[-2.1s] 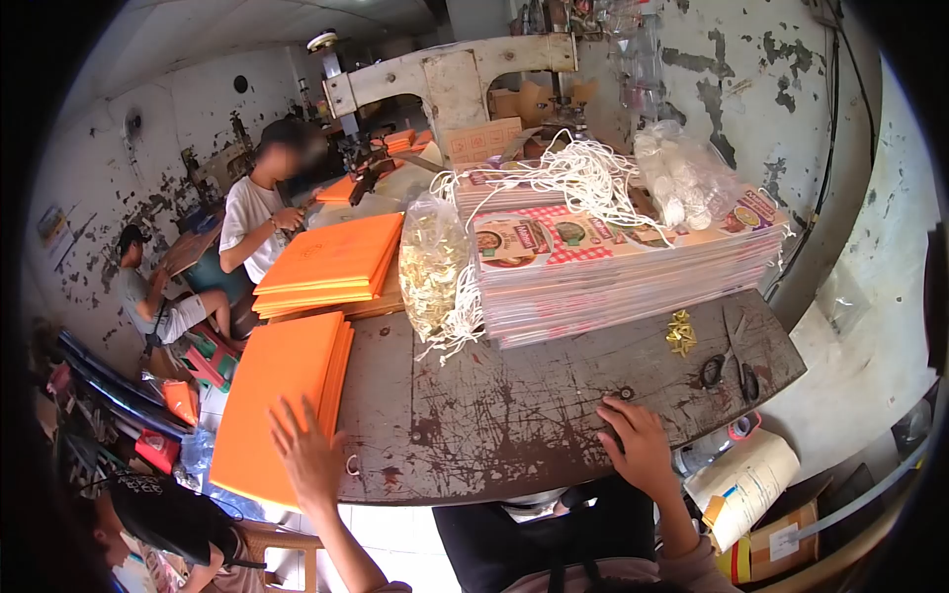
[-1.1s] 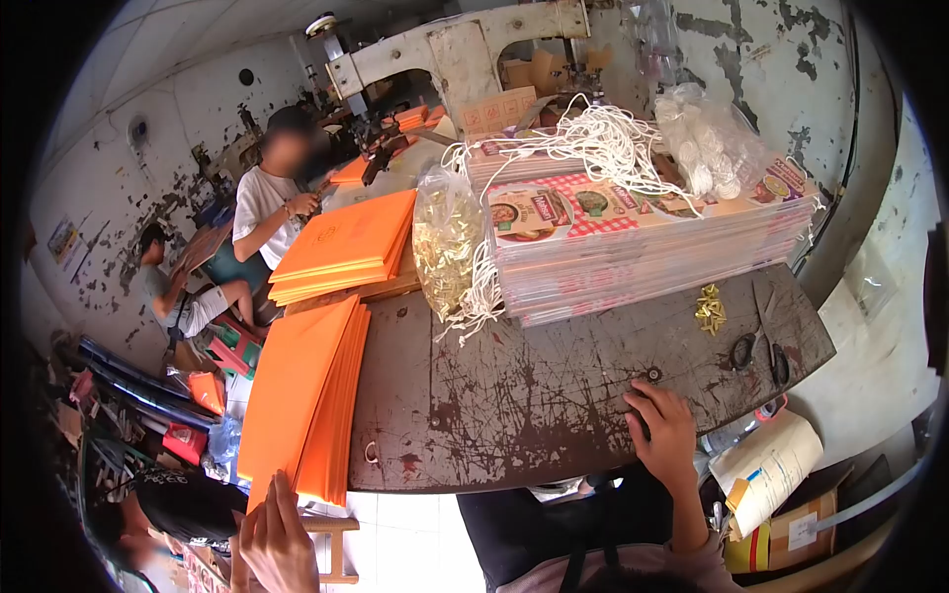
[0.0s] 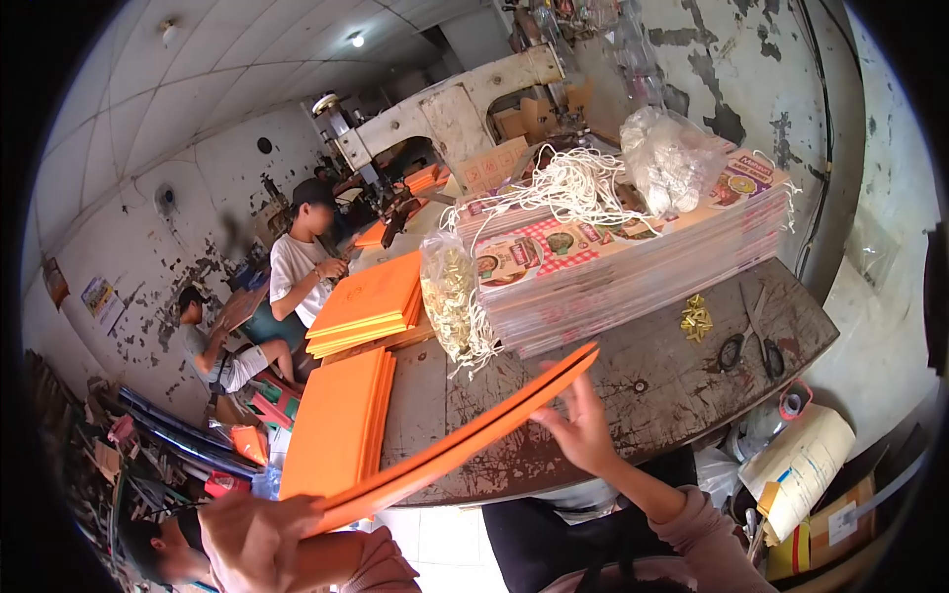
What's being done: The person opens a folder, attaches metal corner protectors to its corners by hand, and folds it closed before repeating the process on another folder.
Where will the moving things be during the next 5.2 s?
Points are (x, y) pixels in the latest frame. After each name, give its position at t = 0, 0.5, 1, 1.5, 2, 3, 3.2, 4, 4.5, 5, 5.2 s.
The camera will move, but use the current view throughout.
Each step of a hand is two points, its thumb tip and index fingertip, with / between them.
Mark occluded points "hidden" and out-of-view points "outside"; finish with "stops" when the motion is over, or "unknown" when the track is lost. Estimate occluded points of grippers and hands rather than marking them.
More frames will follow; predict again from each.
orange folder: (452, 445) (543, 310) (534, 286) (525, 291) (546, 375) (560, 369) (553, 367) (540, 370) (545, 374) stops
left hand: (278, 517)/(288, 512) (433, 283)/(434, 280) (451, 272)/(445, 260) (468, 284)/(455, 273) (507, 426)/(469, 370) (402, 333)/(412, 322) (414, 343)/(439, 337) (412, 350)/(434, 337) (413, 349)/(436, 336) (398, 361)/(427, 337) (402, 359)/(431, 337)
right hand: (522, 422)/(538, 367) (643, 271)/(652, 244) (622, 304)/(647, 258) (634, 297)/(653, 268) (721, 333)/(713, 301) (729, 371)/(734, 342) (619, 302)/(620, 252) (499, 325)/(469, 265) (540, 319)/(528, 266) (520, 338)/(492, 293) (546, 327)/(528, 280)

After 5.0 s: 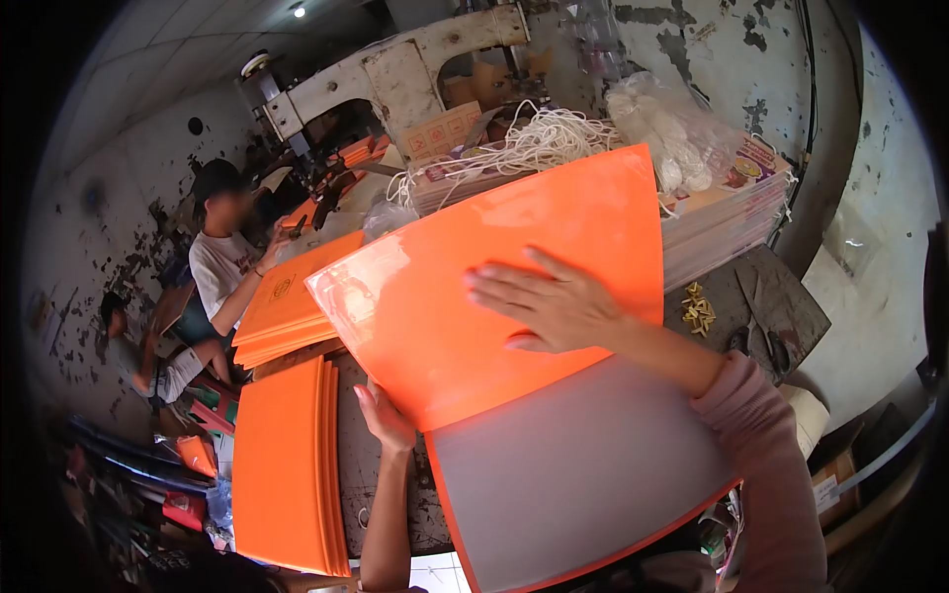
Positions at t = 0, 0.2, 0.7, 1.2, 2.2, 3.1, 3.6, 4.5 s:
orange folder: (541, 385) (543, 385) (549, 369) (549, 374) (554, 373) stops
gold metal corner protector: hidden hidden hidden hidden hidden hidden (690, 162) (659, 136)
left hand: (347, 387)/(379, 347) (351, 382)/(384, 346) (344, 384)/(392, 350) (354, 375)/(383, 344) (553, 456)/(575, 419) (131, 454)/(111, 424) (142, 410)/(139, 373) (325, 232)/(336, 239)
right hand: (508, 347)/(472, 290) (541, 330)/(520, 271) (466, 410)/(417, 389) (763, 257)/(694, 234) (739, 527)/(656, 558) (703, 334)/(704, 326) (692, 160)/(675, 157) (671, 137)/(660, 129)

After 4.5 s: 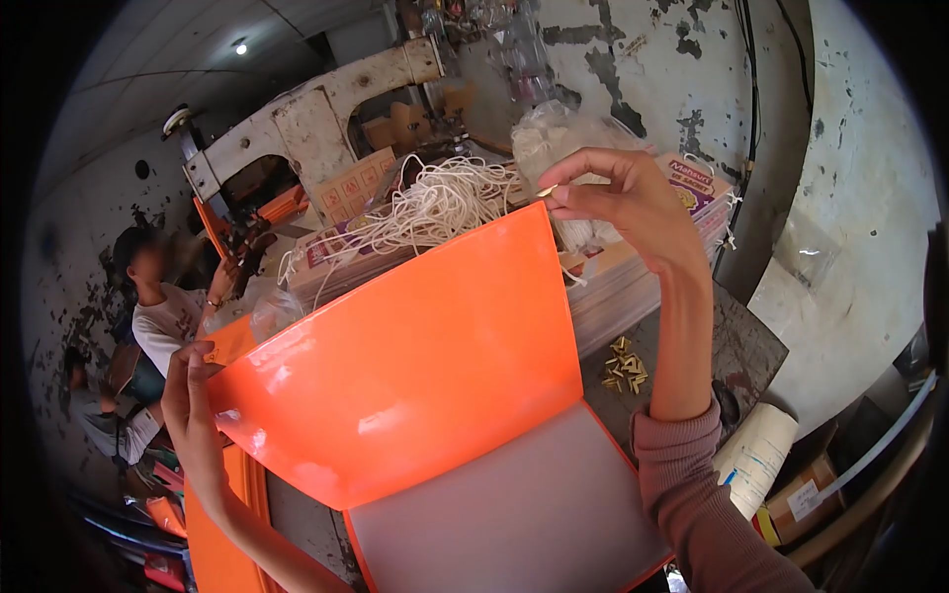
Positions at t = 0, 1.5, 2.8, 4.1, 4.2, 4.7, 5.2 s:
left hand: (191, 355)/(209, 353) (230, 372)/(234, 368) (231, 371)/(237, 371) (244, 387)/(234, 366) (245, 387)/(235, 366) (242, 387)/(234, 366) (195, 382)/(193, 358)
right hand: (561, 192)/(548, 182) (558, 209)/(547, 202) (563, 214)/(533, 193) (560, 216)/(567, 209) (561, 217)/(569, 210) (557, 218)/(556, 207) (634, 198)/(614, 180)

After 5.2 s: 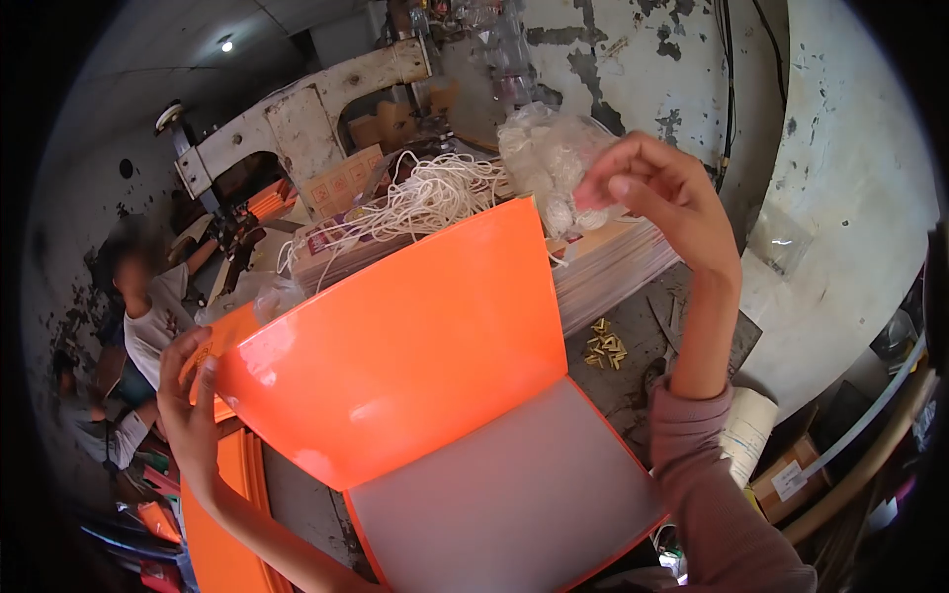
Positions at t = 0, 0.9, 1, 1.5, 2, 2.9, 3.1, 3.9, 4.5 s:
orange folder: (458, 433) (422, 454) (422, 454) (422, 454) (422, 454) (421, 456) (432, 449) stops
gold metal corner protector: hidden (603, 352) (568, 360) (260, 507) (291, 484) (163, 371) (192, 369) (200, 372) (197, 377)
left hand: (206, 361)/(203, 338) (123, 417)/(135, 396) (153, 417)/(161, 396) (314, 520)/(283, 486) (332, 473)/(301, 434) (172, 380)/(168, 368) (195, 376)/(194, 365) (203, 377)/(203, 367) (210, 386)/(205, 360)
right hand: (609, 187)/(592, 172) (608, 361)/(603, 353) (575, 373)/(568, 360) (323, 506)/(297, 462) (344, 463)/(318, 427) (322, 328)/(317, 294) (346, 306)/(345, 272) (347, 310)/(346, 284) (345, 308)/(343, 291)

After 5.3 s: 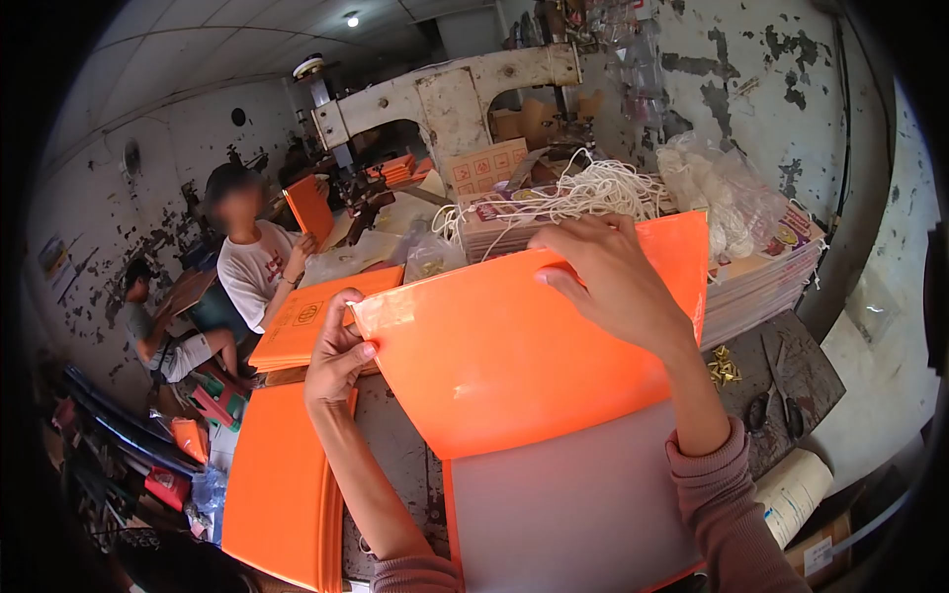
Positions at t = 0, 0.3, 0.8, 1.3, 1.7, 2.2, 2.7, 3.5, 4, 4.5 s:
orange folder: (564, 431) (574, 429) (574, 423) (574, 423) (574, 423) (574, 423) (574, 423) (591, 428) stops
gold metal corner protector: hidden hidden hidden hidden (775, 419) (755, 561) (726, 585) (805, 501) (790, 514) (787, 514)
left hand: (376, 350)/(356, 294) (367, 355)/(353, 280) (160, 405)/(167, 319) outside/(436, 574) outside (672, 588)/(671, 571) (649, 587)/(648, 575) (710, 585)/(727, 557) (711, 568)/(736, 537) (708, 561)/(732, 535)
right hand: (549, 277)/(548, 253) (584, 266)/(579, 207) (749, 407)/(745, 394) (737, 390)/(734, 386) (741, 409)/(745, 403) (687, 574)/(693, 554) (673, 578)/(675, 558) (755, 532)/(758, 518) (742, 544)/(743, 534) (738, 544)/(740, 534)

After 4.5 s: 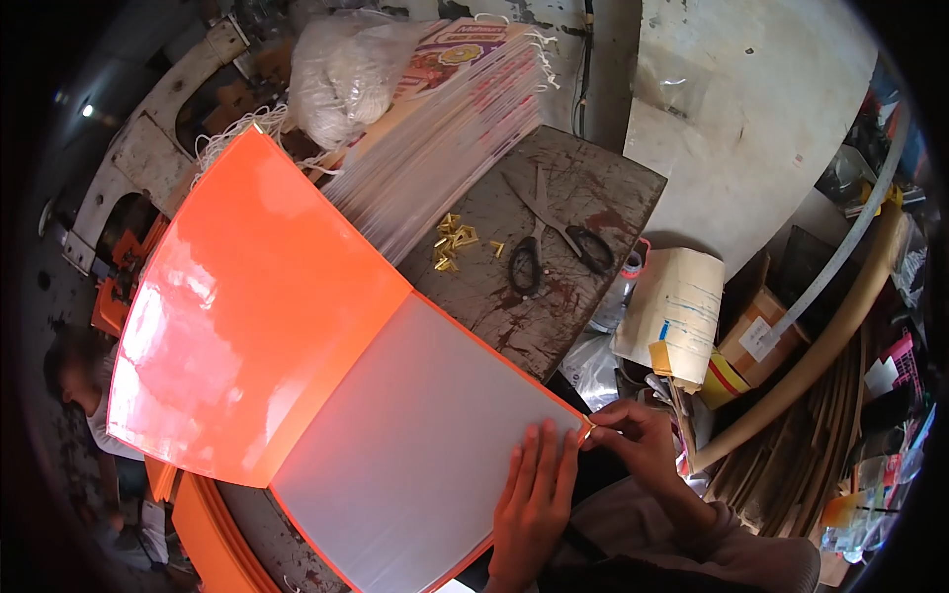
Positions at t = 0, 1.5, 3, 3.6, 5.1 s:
orange folder: (341, 387) (293, 417) stops
gold metal corner protector: (587, 431) (510, 521) hidden hidden hidden
gold metal corner protector: (497, 248) hidden hidden (385, 549) (379, 552)
left hand: (559, 472)/(569, 433) outside/(411, 592) outside outside outside
right hand: (595, 432)/(591, 419) (488, 256)/(475, 253) outside outside outside

